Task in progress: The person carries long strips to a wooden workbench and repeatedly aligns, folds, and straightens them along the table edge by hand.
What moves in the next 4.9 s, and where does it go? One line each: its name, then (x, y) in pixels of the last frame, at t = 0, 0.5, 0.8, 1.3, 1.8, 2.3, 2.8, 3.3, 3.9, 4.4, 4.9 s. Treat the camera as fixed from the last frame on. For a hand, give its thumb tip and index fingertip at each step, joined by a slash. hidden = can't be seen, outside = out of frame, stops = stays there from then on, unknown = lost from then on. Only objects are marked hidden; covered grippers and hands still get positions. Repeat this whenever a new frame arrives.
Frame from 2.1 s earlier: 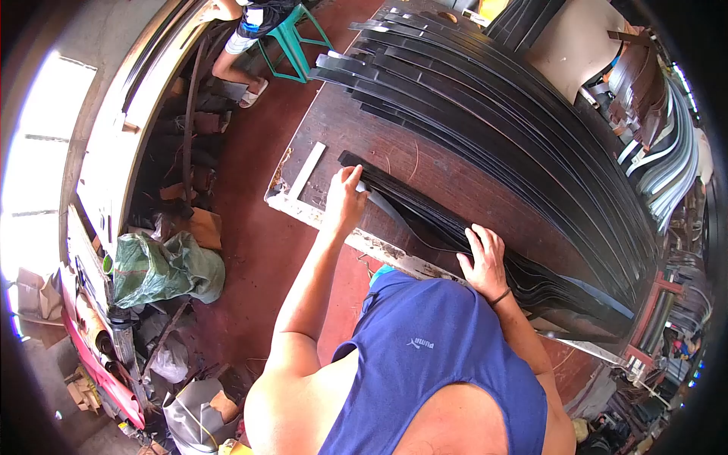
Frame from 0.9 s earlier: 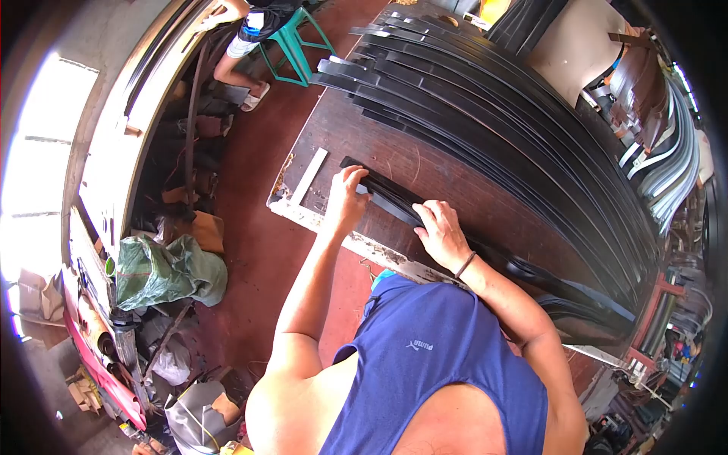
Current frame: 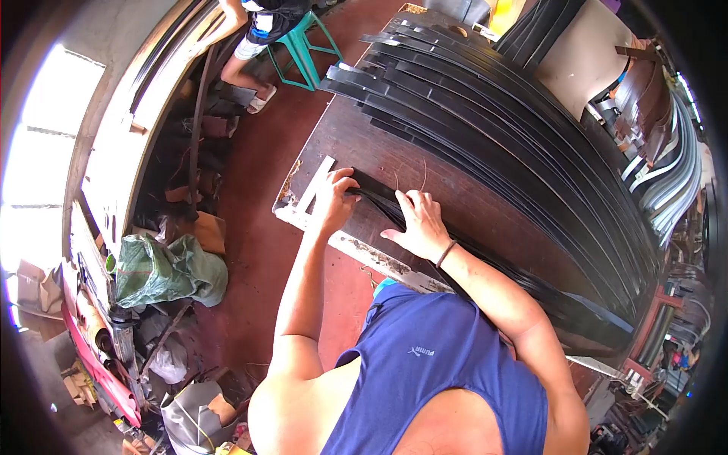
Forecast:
bundle of long black strips: (466, 250) (464, 248) (463, 248) (462, 247) (440, 251) (431, 252) (431, 251) (427, 250) stops
left hand: (357, 199)/(356, 188) (357, 202)/(356, 173) (352, 203)/(353, 166) (351, 206)/(353, 184) (351, 205)/(353, 188) (345, 213)/(348, 203) (341, 217)/(347, 206) (345, 211)/(347, 198) (340, 220)/(346, 210) (344, 212)/(337, 191) (351, 217)/(344, 195)
right hand: (391, 228)/(399, 193) (393, 219)/(384, 195) (395, 220)/(384, 196) (383, 220)/(382, 198) (375, 196)/(376, 197) (365, 194)/(367, 196) (373, 199)/(374, 198) (362, 192)/(366, 194) (367, 196)/(369, 198) (345, 196)/(349, 197) (350, 193)/(354, 194)

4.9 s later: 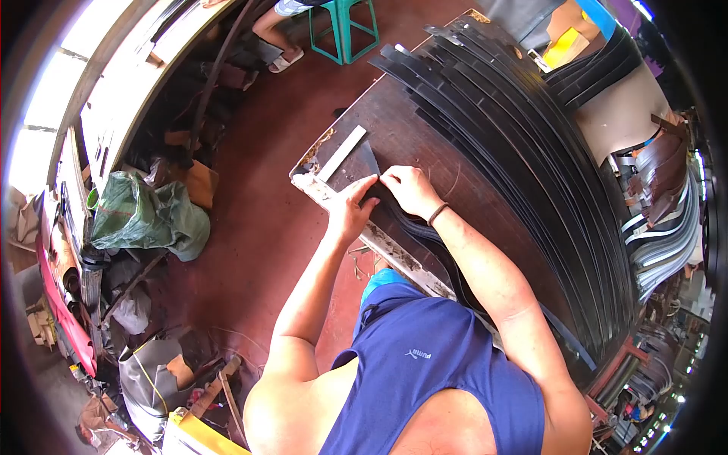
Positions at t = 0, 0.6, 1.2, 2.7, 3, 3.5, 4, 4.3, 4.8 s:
bundle of long black strips: (444, 253) (458, 255) (488, 266) (538, 322) (545, 333) (540, 344) (553, 345) (544, 324) (476, 274)
left hand: (376, 201)/(374, 177) (373, 203)/(379, 178) (367, 206)/(385, 187) (358, 182)/(356, 168) (345, 178)/(339, 161) (350, 175)/(352, 168) (462, 202)/(443, 189) (349, 144)/(357, 126) (354, 164)/(360, 149)
right hand: (383, 176)/(385, 179) (412, 214)/(416, 212) (387, 227)/(394, 209) (565, 374)/(571, 370) (569, 383)/(576, 378) (575, 390)/(577, 388) (574, 386)/(576, 383) (581, 384)/(586, 379) (562, 362)/(586, 341)

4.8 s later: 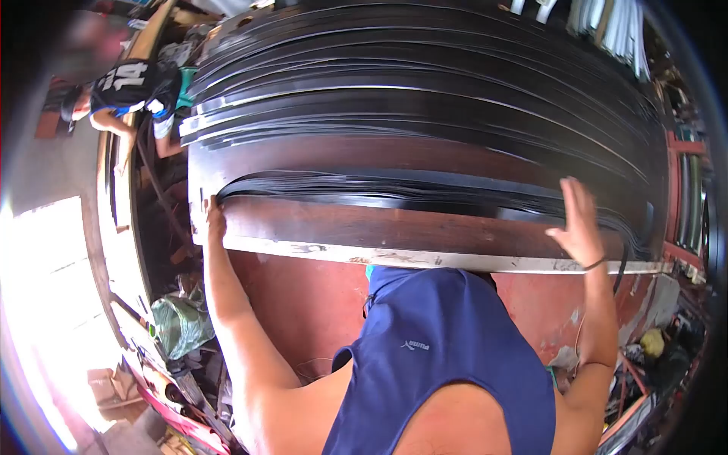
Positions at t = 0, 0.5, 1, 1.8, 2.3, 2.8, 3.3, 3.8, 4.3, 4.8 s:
bundle of long black strips: (409, 192) (362, 191) (308, 202) (250, 206) (246, 200) (245, 201) (253, 201) (283, 218) (305, 216) (322, 214)
left hand: (220, 206)/(216, 194) (223, 207)/(220, 197) (216, 211)/(213, 200) (183, 216)/(192, 192) (187, 216)/(196, 194) (186, 222)/(192, 198) (188, 222)/(196, 200) (220, 215)/(213, 203) (219, 213)/(218, 199) (243, 206)/(239, 194)
right hand: (554, 232)/(565, 181) (299, 198)/(292, 184) (278, 213)/(268, 187) (221, 211)/(216, 200) (218, 210)/(215, 198) (222, 210)/(210, 195) (222, 210)/(212, 195) (219, 212)/(204, 198) (263, 202)/(253, 186) (264, 203)/(254, 185)

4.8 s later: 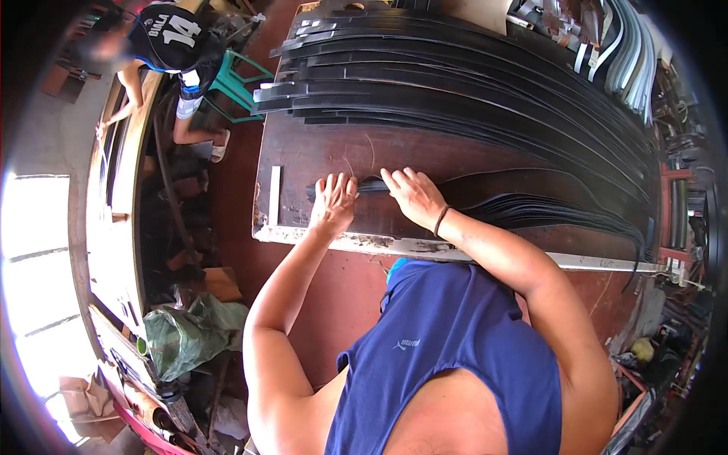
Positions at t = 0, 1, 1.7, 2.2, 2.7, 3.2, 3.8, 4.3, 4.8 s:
bundle of long black strips: (469, 210) (461, 207) (455, 210) (524, 209) (578, 222) (601, 229) (590, 230) (566, 227) (542, 218)
left hand: (354, 195)/(354, 179) (338, 199)/(348, 188) (403, 214)/(402, 209) (399, 214)/(401, 206) (386, 214)/(394, 203) (355, 219)/(362, 206) (342, 222)/(350, 203) (366, 216)/(373, 203) (392, 213)/(396, 204)
right hand: (396, 193)/(386, 171) (443, 210)/(442, 193) (443, 212)/(443, 190) (568, 219)/(567, 204) (645, 249)/(647, 237) (662, 256)/(662, 248) (651, 238)/(652, 227) (593, 235)/(596, 227) (551, 231)/(555, 220)

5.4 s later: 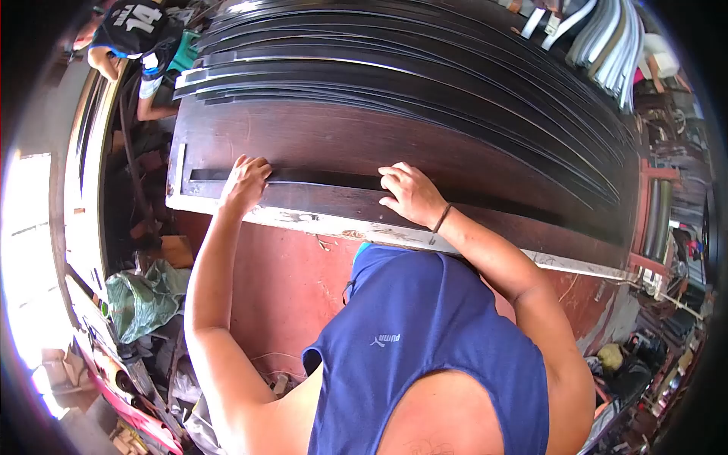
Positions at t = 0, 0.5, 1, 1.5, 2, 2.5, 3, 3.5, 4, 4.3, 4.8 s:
bundle of long black strips: (404, 187) (382, 186) (360, 184) (293, 177) (239, 183) (207, 187) stops
left hand: (264, 181)/(268, 174) (269, 186)/(274, 171) (312, 188)/(311, 177) (242, 177)/(244, 172) (241, 180)/(242, 166) (193, 208)/(185, 203) (196, 203)/(187, 199) stops
right hand: (385, 202)/(386, 186) (375, 194)/(377, 187) (375, 194)/(376, 188) (369, 194)/(371, 189) (218, 184)/(216, 175) (196, 182)/(192, 175) stops

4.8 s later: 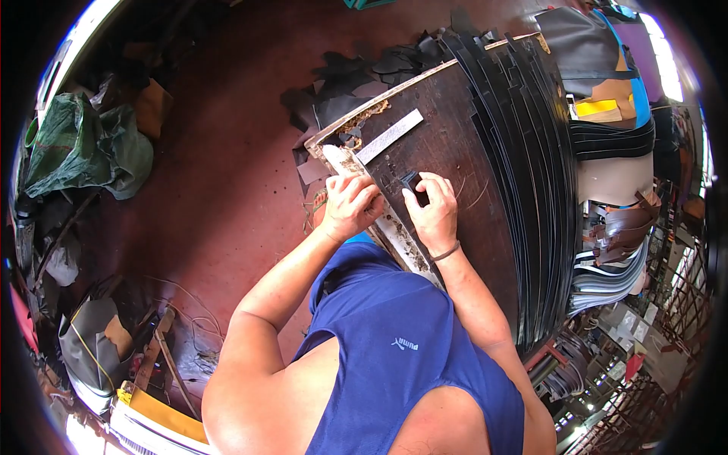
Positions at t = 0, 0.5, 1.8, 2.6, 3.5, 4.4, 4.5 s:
bundle of long black strips: (454, 253) (458, 259) (486, 315) (479, 301) (491, 333) stops
left hand: (377, 197)/(379, 190) (384, 196)/(382, 188) (416, 197)/(424, 200) (415, 198)/(422, 198) (395, 163)/(393, 158) stops
right hand: (409, 192)/(421, 188) (406, 192)/(422, 180) (488, 324)/(494, 324) (481, 313)/(489, 309) (503, 364)/(507, 362) (507, 369)/(511, 366) (507, 369)/(512, 365)

